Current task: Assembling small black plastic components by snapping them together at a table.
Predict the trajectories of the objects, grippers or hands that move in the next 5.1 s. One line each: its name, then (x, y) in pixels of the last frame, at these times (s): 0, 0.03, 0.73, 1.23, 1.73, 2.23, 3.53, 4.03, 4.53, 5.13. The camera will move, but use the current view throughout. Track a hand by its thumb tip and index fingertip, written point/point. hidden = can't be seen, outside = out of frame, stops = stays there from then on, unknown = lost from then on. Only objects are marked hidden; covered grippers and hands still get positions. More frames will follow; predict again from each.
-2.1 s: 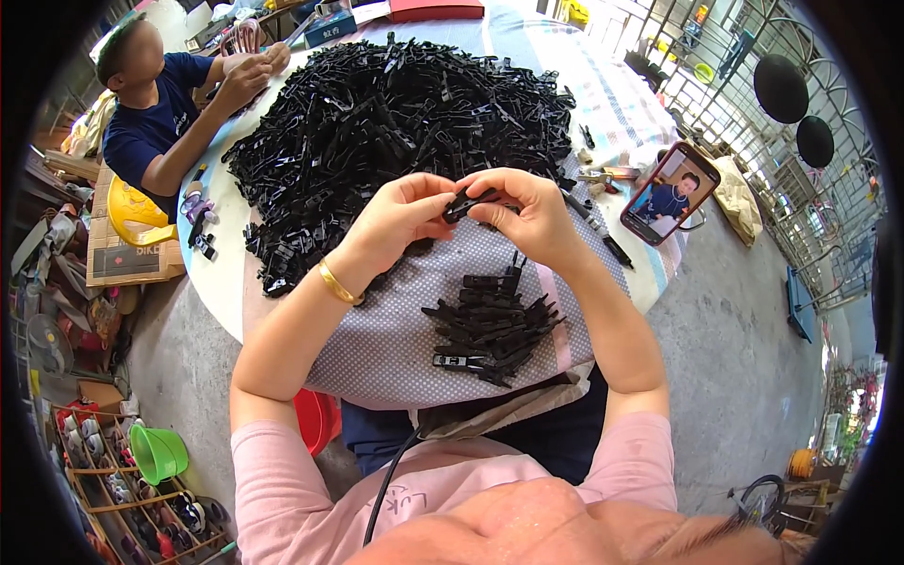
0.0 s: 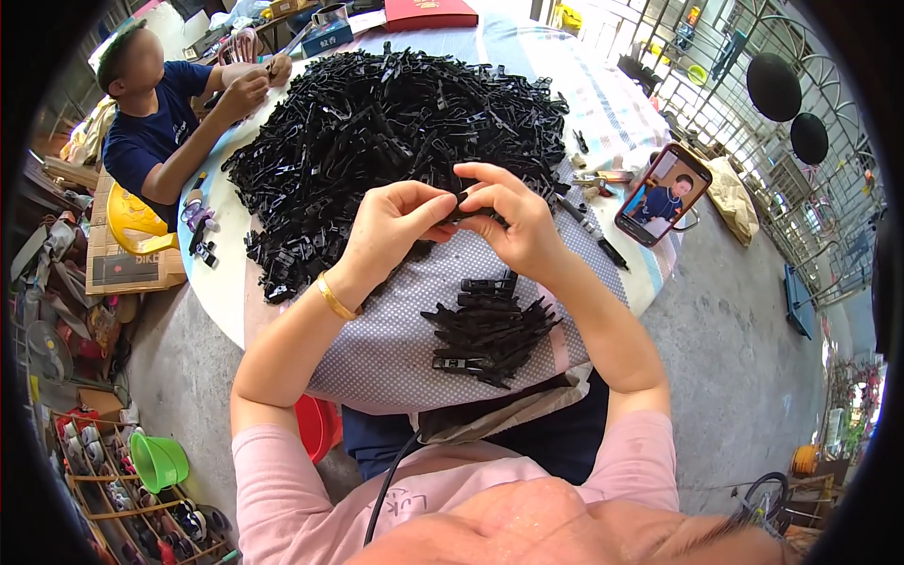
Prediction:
black plastic clip: (460, 209) (460, 210) (461, 196) (462, 200) (456, 210) (463, 207) (479, 296) hidden hidden hidden
small black plastic clip piece: hidden hidden hidden hidden hidden hidden hidden (503, 220) (450, 197) (448, 204)
long black plastic clip piece: hidden hidden hidden hidden hidden hidden hidden (527, 163) (467, 195) (458, 205)
left hand: (447, 200)/(451, 198) (444, 199)/(449, 199) (450, 206)/(455, 199) (453, 216)/(458, 201) (432, 200)/(447, 200) (443, 200)/(453, 202) (485, 306)/(485, 291) (496, 238)/(490, 224) (437, 187)/(444, 195) (442, 208)/(446, 202)
right hand: (463, 219)/(472, 202) (462, 220)/(471, 203) (468, 213)/(475, 198) (471, 217)/(468, 188) (465, 222)/(462, 202) (472, 218)/(467, 200) (546, 145)/(543, 141) (521, 164)/(529, 159) (477, 196)/(464, 181) (468, 214)/(462, 194)

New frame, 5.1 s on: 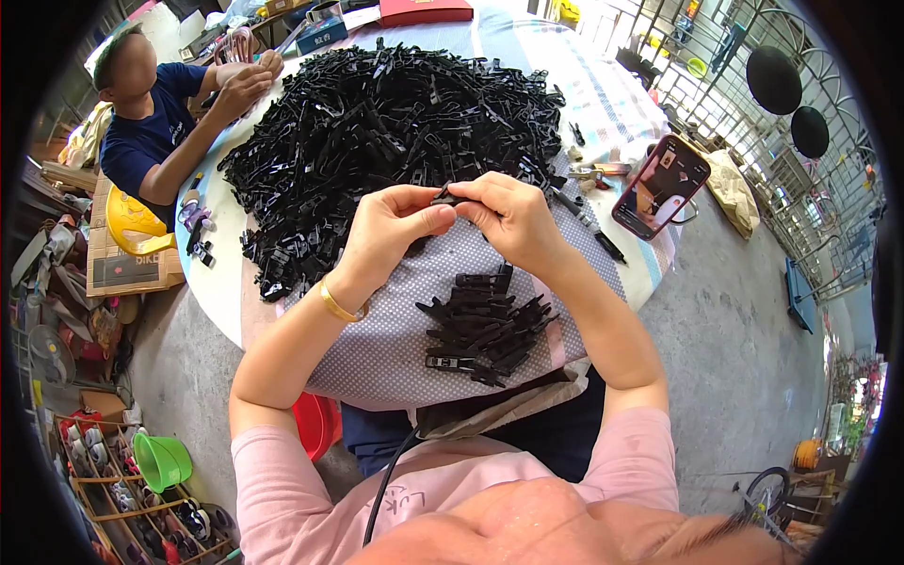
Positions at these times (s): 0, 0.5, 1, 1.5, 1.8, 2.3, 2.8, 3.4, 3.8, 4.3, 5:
long black plastic clip piece: (452, 199) (471, 202) hidden hidden hidden hidden hidden hidden hidden hidden hidden
small black plastic clip piece: hidden hidden hidden (476, 198) (439, 190) (447, 189) (450, 201) (477, 292) hidden hidden hidden
long black plastic clip piece: hidden hidden hidden (511, 142) (455, 198) (454, 199) (467, 204) (487, 295) hidden hidden hidden
small black plastic clip piece: hidden hidden hidden hidden hidden hidden hidden hidden (484, 209) (437, 187) (440, 206)
long black plastic clip piece: hidden hidden hidden hidden hidden hidden hidden hidden (534, 154) (470, 171) (460, 207)
left hand: (436, 203)/(441, 197) (450, 219)/(452, 200) (481, 267)/(477, 277) (464, 200)/(464, 194) (428, 182)/(436, 181) (432, 197)/(445, 186) (444, 211)/(450, 197) (477, 301)/(494, 282) (485, 221)/(474, 207) (427, 180)/(441, 174) (444, 216)/(444, 194)
right hand: (462, 208)/(456, 188) (466, 220)/(463, 189) (535, 140)/(540, 129) (525, 144)/(514, 136) (474, 195)/(463, 184) (473, 198)/(463, 186) (467, 215)/(454, 183) (547, 140)/(543, 123) (529, 158)/(527, 146) (477, 181)/(467, 163) (456, 215)/(449, 194)

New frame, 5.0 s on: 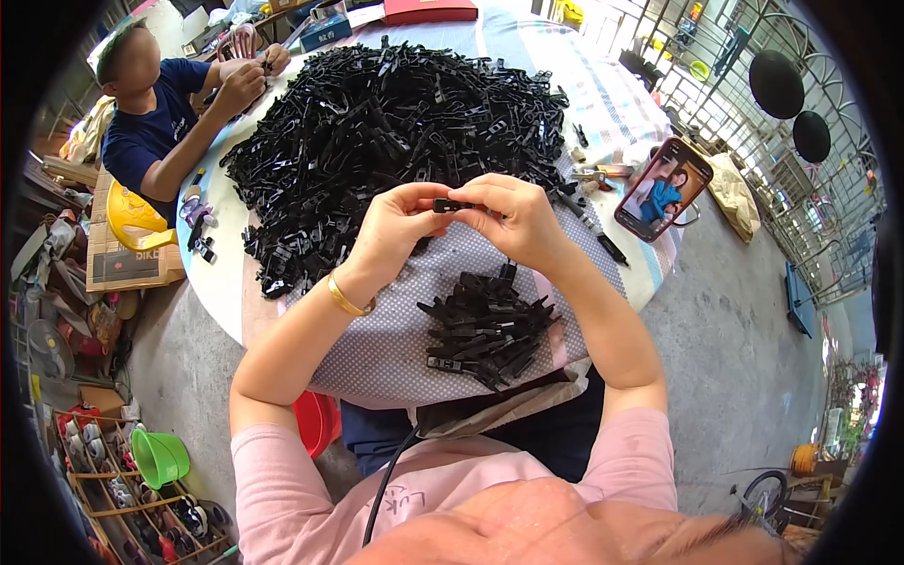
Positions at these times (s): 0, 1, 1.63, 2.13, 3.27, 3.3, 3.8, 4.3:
small black plastic clip piece: (444, 205) (449, 198) (479, 275) hidden hidden hidden hidden hidden
long black plastic clip piece: (463, 206) (463, 204) (487, 279) hidden hidden hidden hidden hidden
small black plastic clip piece: hidden hidden hidden (494, 210) (440, 200) (441, 201) (435, 194) (452, 190)
long black plastic clip piece: hidden hidden hidden (520, 148) (453, 205) (453, 206) (447, 202) (461, 202)
left hand: (448, 215)/(448, 193) (442, 216)/(435, 172) (474, 286)/(487, 268) (490, 225)/(486, 201) (448, 218)/(441, 195) (449, 219)/(443, 195) (440, 204)/(444, 184) (446, 213)/(450, 177)
right hand: (460, 214)/(453, 193) (455, 220)/(453, 185) (541, 132)/(531, 134) (518, 154)/(514, 135) (459, 202)/(448, 189) (460, 202)/(449, 190) (459, 211)/(448, 202) (467, 206)/(460, 180)

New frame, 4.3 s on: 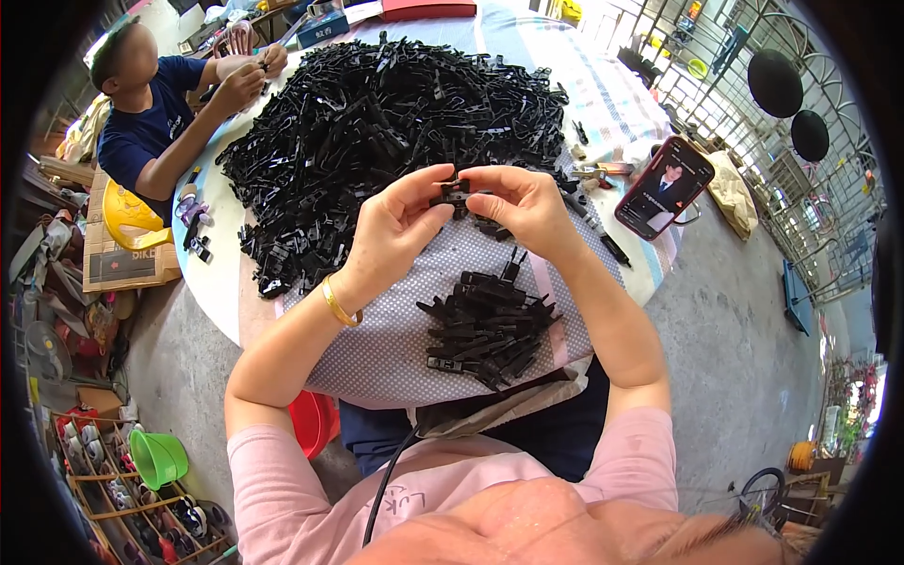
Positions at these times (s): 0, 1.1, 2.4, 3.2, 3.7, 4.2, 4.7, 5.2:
long black plastic clip piece: hidden hidden (463, 183) (453, 204) (451, 195) (465, 195) hidden hidden
left hand: (446, 211)/(450, 175) (513, 253)/(502, 237) (436, 194)/(448, 199) (430, 199)/(445, 186) (437, 203)/(437, 174) (444, 206)/(449, 168) (473, 251)/(477, 250) (452, 221)/(458, 212)
right hand: (467, 204)/(460, 178) (540, 146)/(544, 126) (470, 188)/(459, 159) (460, 193)/(452, 193) (455, 202)/(455, 184) (470, 207)/(468, 176) (514, 152)/(518, 141) (508, 154)/(518, 149)

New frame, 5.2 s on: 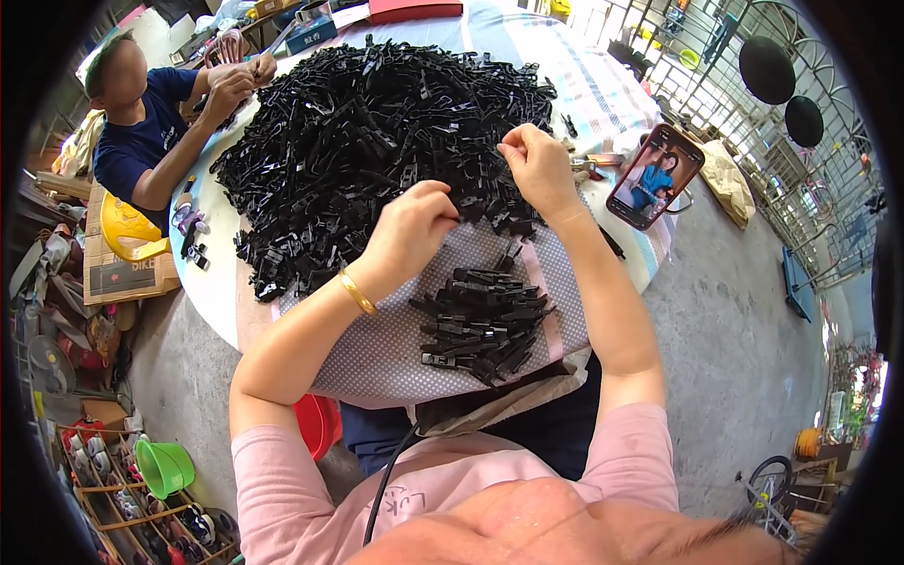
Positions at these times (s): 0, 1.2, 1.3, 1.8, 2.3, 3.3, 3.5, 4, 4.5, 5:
small black plastic clip piece: (456, 212) (425, 201) (434, 202) (444, 199) hidden hidden hidden hidden hidden hidden
long black plastic clip piece: (503, 150) (435, 203) (442, 203) (460, 198) hidden hidden hidden hidden hidden hidden
long black plastic clip piece: hidden hidden hidden hidden hidden (461, 167) (439, 191) (441, 197) (451, 196) hidden
left hand: (443, 218)/(449, 209) (409, 179)/(426, 196) (417, 184)/(431, 194) (442, 218)/(445, 194) (479, 241)/(475, 240) (439, 205)/(447, 185) (434, 202)/(430, 181) (429, 209)/(432, 178) (435, 206)/(433, 169) (466, 251)/(480, 234)
right hand: (497, 150)/(507, 145) (449, 206)/(440, 193) (450, 205)/(442, 192) (459, 214)/(451, 191) (512, 148)/(514, 137) (483, 156)/(474, 149) (453, 182)/(446, 176) (449, 198)/(444, 186) (456, 198)/(448, 176) (537, 129)/(533, 133)

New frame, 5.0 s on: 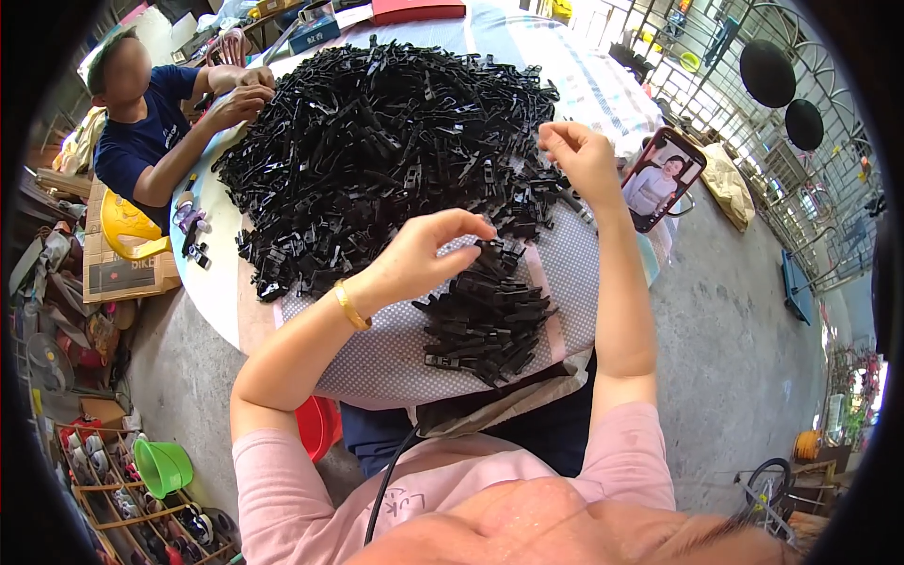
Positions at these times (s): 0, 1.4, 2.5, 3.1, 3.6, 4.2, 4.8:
small black plastic clip piece: hidden (507, 219) (432, 196) (433, 214) (438, 209) (445, 202) hidden
long black plastic clip piece: hidden (506, 157) (480, 189) (442, 210) (453, 206) (465, 201) hidden
left hand: (469, 252)/(483, 235) (503, 229)/(499, 219) (417, 192)/(431, 187) (428, 200)/(437, 199) (429, 201)/(439, 206) (438, 215)/(444, 199) (418, 209)/(415, 202)
right hand: (540, 132)/(536, 135) (503, 157)/(505, 146) (482, 165)/(464, 172) (443, 220)/(437, 200) (448, 218)/(442, 198) (456, 221)/(451, 194) (461, 163)/(448, 157)

